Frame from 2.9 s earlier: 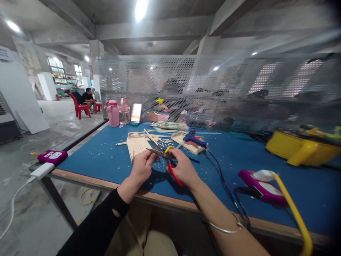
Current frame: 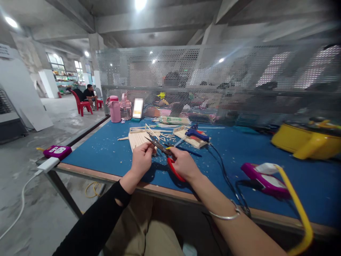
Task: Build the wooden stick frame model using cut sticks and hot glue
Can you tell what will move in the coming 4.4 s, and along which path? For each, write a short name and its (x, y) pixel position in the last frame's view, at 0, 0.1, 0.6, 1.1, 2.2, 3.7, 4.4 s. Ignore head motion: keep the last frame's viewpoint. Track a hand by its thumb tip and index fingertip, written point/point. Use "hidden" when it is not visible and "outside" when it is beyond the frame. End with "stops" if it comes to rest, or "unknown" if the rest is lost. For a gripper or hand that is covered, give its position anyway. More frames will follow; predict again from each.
red and yellow scissors: (168, 155) (168, 155) (166, 155) (167, 155) (179, 149) (170, 154) (170, 155)
left hand: (151, 145)/(157, 150) (152, 146)/(157, 151) (152, 145)/(156, 150) (153, 147)/(157, 152) (157, 146)/(161, 143) (156, 146)/(160, 148) (155, 147)/(159, 150)
right hand: (169, 158)/(166, 156) (169, 158)/(166, 155) (169, 159)/(168, 158) (169, 158)/(166, 155) (174, 149)/(174, 154) (166, 159)/(169, 153) (171, 158)/(172, 158)

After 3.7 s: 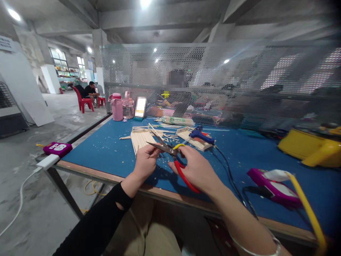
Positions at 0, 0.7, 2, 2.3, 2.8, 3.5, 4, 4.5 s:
red and yellow scissors: (175, 157) (175, 157) (175, 155) (175, 155) (175, 156) (195, 156) (203, 167) (210, 169)
short wooden stick: (160, 149) (160, 148) (160, 147) (160, 148) (161, 146) (161, 145) (159, 148) (145, 142)
left hand: (160, 147)/(164, 149) (159, 148)/(163, 152) (160, 146)/(163, 149) (159, 147)/(162, 149) (160, 146)/(163, 152) (159, 144)/(162, 140) (155, 156)/(156, 156) (140, 139)/(139, 138)
right hand: (170, 161)/(174, 155) (176, 161)/(176, 161) (174, 161)/(174, 156) (173, 161)/(173, 156) (174, 158)/(173, 158) (186, 153)/(193, 162) (202, 169)/(214, 174) (153, 143)/(150, 144)

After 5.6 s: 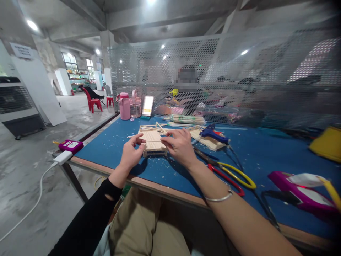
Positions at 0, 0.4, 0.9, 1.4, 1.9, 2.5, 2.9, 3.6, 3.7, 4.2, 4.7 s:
short wooden stick: (153, 142) (153, 141) (154, 143) (157, 143) (156, 149) (152, 147) (151, 147) (152, 144) (152, 144) (152, 143) (156, 143)
left hand: (143, 144)/(143, 134) (144, 143)/(143, 135) (145, 142)/(146, 143) stops
right hand: (162, 140)/(160, 141) (162, 141)/(160, 142) (161, 142)/(160, 142) (174, 144)/(170, 140) (168, 144)/(167, 143) (156, 150)/(154, 152) (154, 150)/(152, 151) (158, 145)/(157, 147) (158, 144)/(156, 146) (157, 144)/(155, 145) (173, 143)/(169, 141)

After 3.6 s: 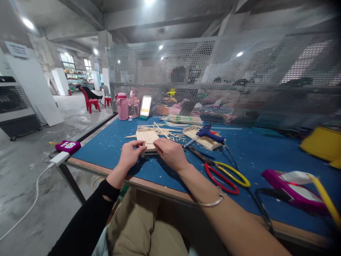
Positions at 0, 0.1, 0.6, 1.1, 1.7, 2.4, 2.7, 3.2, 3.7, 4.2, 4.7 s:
short wooden stick: (150, 144) (150, 144) (150, 143) (154, 143) (155, 143) (155, 143) (150, 144) (149, 143) (178, 144) (176, 146) (178, 141)
wooden stick frame model: (148, 139) (148, 139) (148, 139) (148, 139) (148, 139) (148, 139) (148, 139) (148, 139) (148, 139) (158, 142) (150, 147)
left hand: (145, 146)/(145, 143) (145, 146)/(145, 142) (145, 144)/(146, 143) (144, 143)/(146, 143) (144, 143)/(146, 143) (144, 143)/(147, 143) (145, 143)/(147, 143) (139, 139)/(143, 138) (136, 134)/(133, 126) (134, 145)/(133, 136) (156, 166)/(155, 151)
right hand: (156, 145)/(154, 147) (156, 144)/(154, 146) (155, 144)/(152, 145) (170, 143)/(166, 141) (165, 143)/(164, 143) (166, 143)/(166, 138) (156, 145)/(153, 141) (156, 144)/(156, 147) (176, 140)/(177, 142) (172, 144)/(170, 142) (175, 139)/(176, 139)

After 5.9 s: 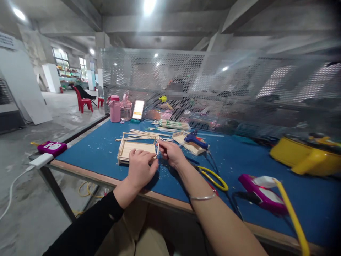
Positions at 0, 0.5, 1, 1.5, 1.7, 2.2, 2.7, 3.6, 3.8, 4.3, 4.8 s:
short wooden stick: (158, 147) (163, 145) (163, 147) (159, 154) (159, 155) (160, 156) (167, 146) (161, 156) (161, 156) (164, 153) (167, 146)
right hand: (157, 139)/(157, 145) (161, 138)/(161, 143) (161, 138)/(161, 144) (158, 156)/(158, 155) (156, 157)/(156, 160) (157, 157)/(157, 161) (165, 149)/(162, 143) (157, 157)/(157, 159) (156, 157)/(157, 160) (156, 157)/(157, 159) (165, 147)/(167, 148)

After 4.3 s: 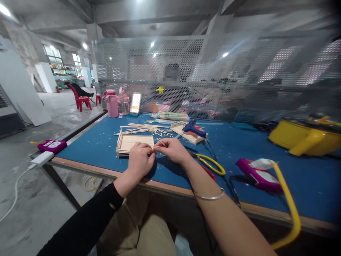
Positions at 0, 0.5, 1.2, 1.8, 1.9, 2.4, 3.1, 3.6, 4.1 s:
short wooden stick: (161, 143) (164, 136) (171, 138) (167, 138) (166, 142) (166, 152) stops
blue hot glue gun: (193, 129) (193, 129) (193, 129) (193, 129) (193, 129) (193, 129) (191, 127) (194, 124) (209, 121)
left hand: (154, 152)/(156, 154) (155, 152)/(156, 153) (156, 155)/(153, 149) (157, 153)/(156, 153) (156, 153)/(156, 153) (154, 151)/(155, 153) (156, 150)/(156, 153) (137, 150)/(141, 144) unknown
right hand: (154, 148)/(155, 150) (162, 137)/(165, 138) (166, 130)/(168, 136) (164, 132)/(162, 137) (162, 136)/(160, 139) (176, 130)/(176, 128) (192, 133)/(196, 131) (190, 127)/(194, 132) (204, 121)/(200, 125)

